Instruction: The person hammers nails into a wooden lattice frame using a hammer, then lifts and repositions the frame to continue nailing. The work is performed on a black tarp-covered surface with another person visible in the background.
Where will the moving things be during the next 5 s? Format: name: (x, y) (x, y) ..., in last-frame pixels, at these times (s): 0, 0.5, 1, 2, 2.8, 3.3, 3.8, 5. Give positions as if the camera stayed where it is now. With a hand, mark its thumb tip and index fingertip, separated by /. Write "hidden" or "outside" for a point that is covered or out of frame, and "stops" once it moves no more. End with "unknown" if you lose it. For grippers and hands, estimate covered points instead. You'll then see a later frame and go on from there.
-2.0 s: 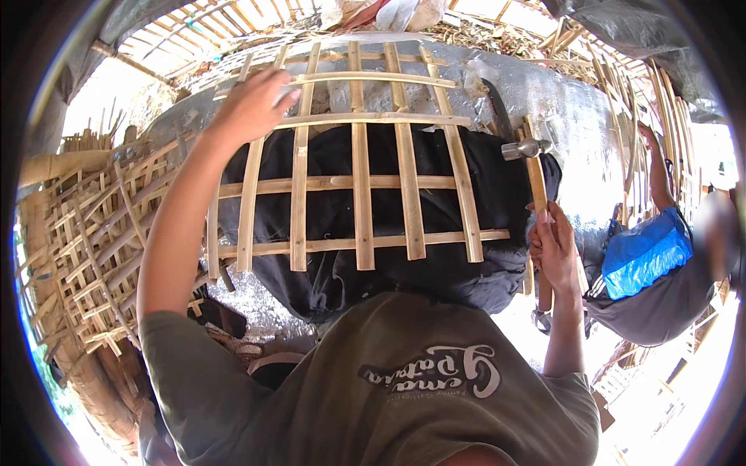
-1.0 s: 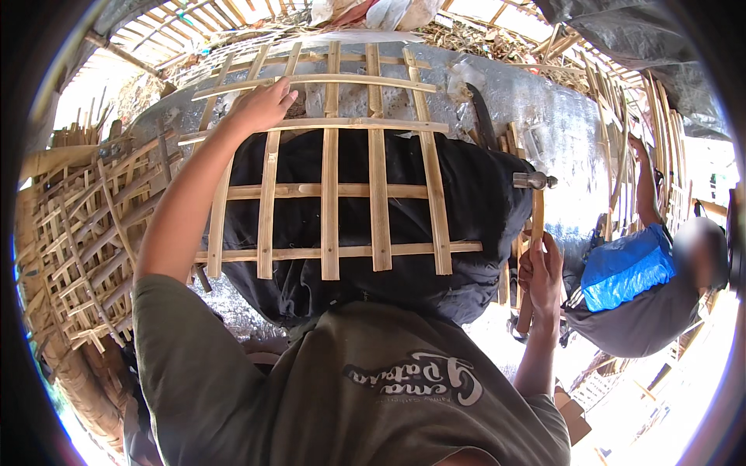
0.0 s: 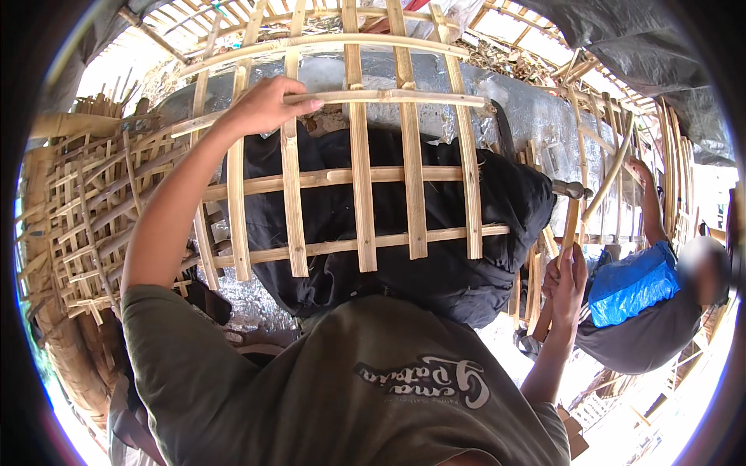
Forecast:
bamboo lattice frame: (332, 134) (319, 109) (297, 116) (289, 161) (282, 175) (287, 174) (288, 172) (279, 163)
hammer with wooden handle: (568, 239) (590, 234) (572, 224) (530, 199) (524, 207) (521, 206) (507, 202) (372, 182)
left hand: (322, 105)/(303, 102) (273, 56)/(260, 74) (258, 103)/(266, 112) (290, 139)/(291, 142) (301, 135)/(276, 137) (294, 118)/(272, 116) (277, 120)/(266, 120) (309, 137)/(307, 122)
right hand: (568, 247)/(557, 242) (589, 245)/(579, 233) (576, 234)/(562, 225) (536, 206)/(516, 198) (538, 206)/(513, 198) (531, 204)/(507, 196) (503, 205)/(493, 201) (345, 228)/(377, 190)

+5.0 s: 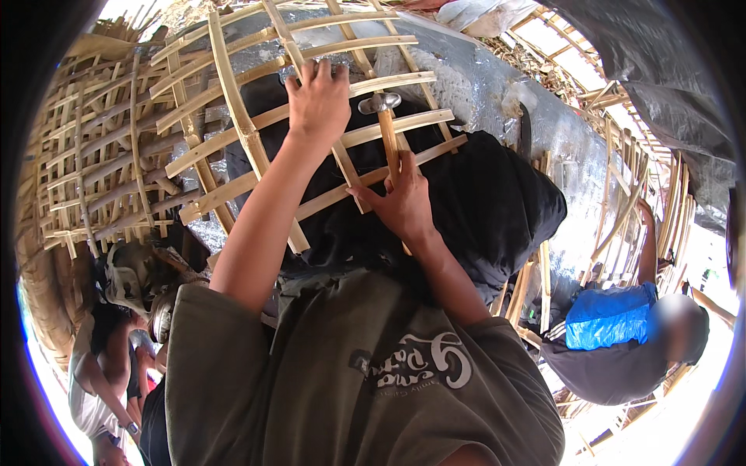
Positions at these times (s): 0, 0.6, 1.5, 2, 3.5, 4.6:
bamboo lattice frame: (297, 111) (304, 106) (304, 106) (303, 105) (299, 119) (280, 112)
hammer with wooden handle: (390, 151) (393, 155) (387, 157) (387, 156) (471, 189) (424, 133)
left hand: (335, 90)/(337, 75) (351, 100)/(352, 83) (371, 88)/(356, 90) (373, 88)/(357, 91) (371, 79)/(356, 82) (361, 63)/(343, 66)
right hand: (352, 192)/(393, 161) (355, 192)/(394, 164) (353, 193)/(391, 165) (359, 186)/(391, 164) (471, 204)/(478, 185) (397, 138)/(425, 138)

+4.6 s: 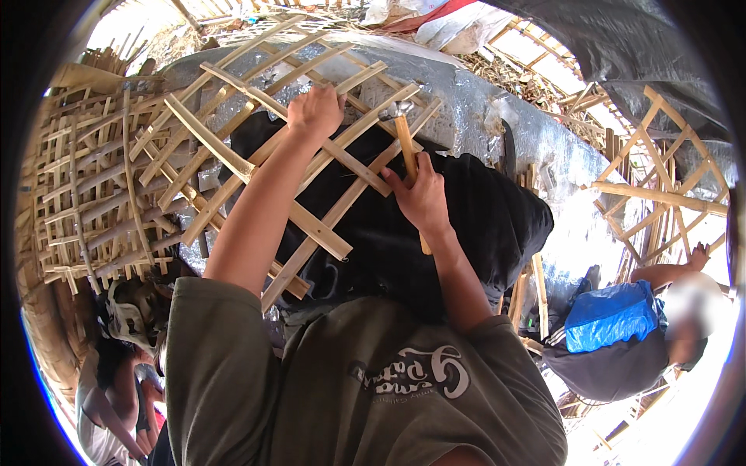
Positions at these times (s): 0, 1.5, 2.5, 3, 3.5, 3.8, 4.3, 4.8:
bamboo lattice frame: (270, 151) (274, 154) (283, 150) (286, 152) (274, 141) (278, 142) (280, 144) (276, 136)
hammer with wooden handle: (410, 163) (464, 162) (475, 163) (483, 165) (479, 159) (474, 143) (470, 140) (487, 132)
left hand: (344, 96)/(327, 100) (362, 134)/(336, 99) (348, 122)/(320, 87) (341, 97)/(312, 74) (340, 84)/(317, 75) (342, 83)/(321, 76) (376, 93)/(334, 74) (372, 98)/(339, 72)
right hand: (384, 171)/(412, 168) (473, 168)/(472, 157) (481, 170)/(482, 157) (487, 171)/(491, 159) (484, 166)/(487, 155) (479, 152)/(482, 140) (477, 150)/(478, 136) (488, 139)/(492, 127)

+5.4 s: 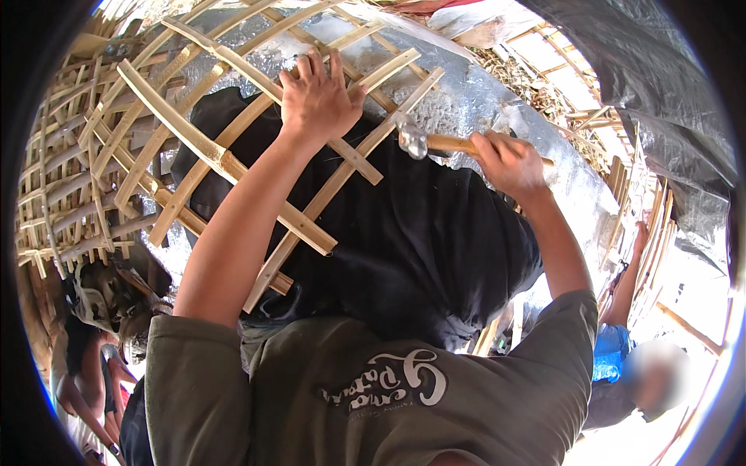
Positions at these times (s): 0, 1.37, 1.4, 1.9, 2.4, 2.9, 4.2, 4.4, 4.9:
hammer with wooden handle: (466, 146) (464, 156) (463, 156) (463, 154) (460, 154) (457, 149) (481, 127) stops
right hand: (475, 147)/(474, 135) (477, 154)/(472, 144) (476, 154)/(471, 145) (470, 149)/(467, 138) (469, 148)/(464, 138) (467, 146)/(464, 136) (481, 138)/(490, 135) stops

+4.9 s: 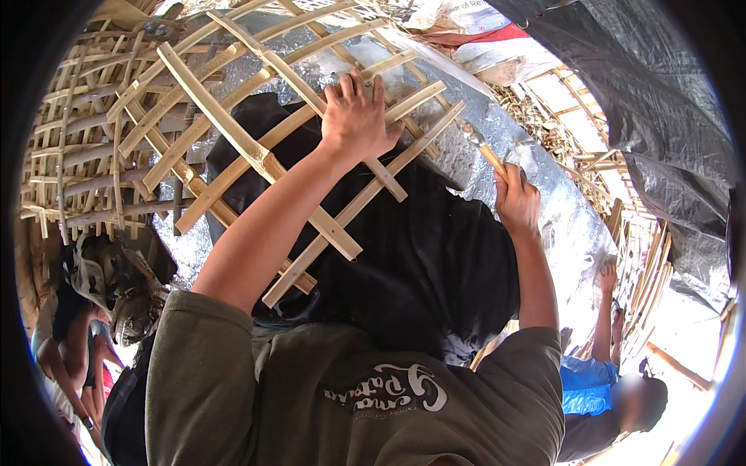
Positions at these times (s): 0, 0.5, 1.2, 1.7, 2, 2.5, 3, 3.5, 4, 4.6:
hammer with wooden handle: (497, 163) (497, 162) (497, 162) (467, 167) (469, 179) (475, 182) (468, 169) (477, 175) (470, 193) (469, 170)
right hand: (495, 173)/(504, 169) (496, 173)/(504, 169) (497, 173)/(505, 167) (476, 176)/(482, 173) (473, 178)/(480, 175) (478, 180)/(484, 178) stops

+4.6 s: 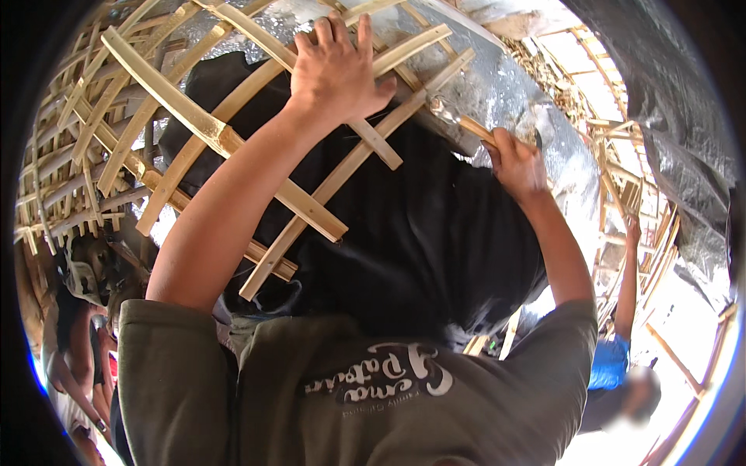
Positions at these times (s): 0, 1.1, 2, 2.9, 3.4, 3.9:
hammer with wooden handle: (480, 132) (521, 151) (541, 122) (480, 128) (500, 123) (595, 196)
left hand: (386, 79)/(360, 22) (388, 76)/(362, 16) (386, 71)/(360, 14) stops
right hand: (490, 150)/(498, 149) (501, 142)/(509, 141) (519, 133)/(521, 132) (485, 137)/(494, 134) (499, 139)/(509, 143) (588, 210)/(581, 221)

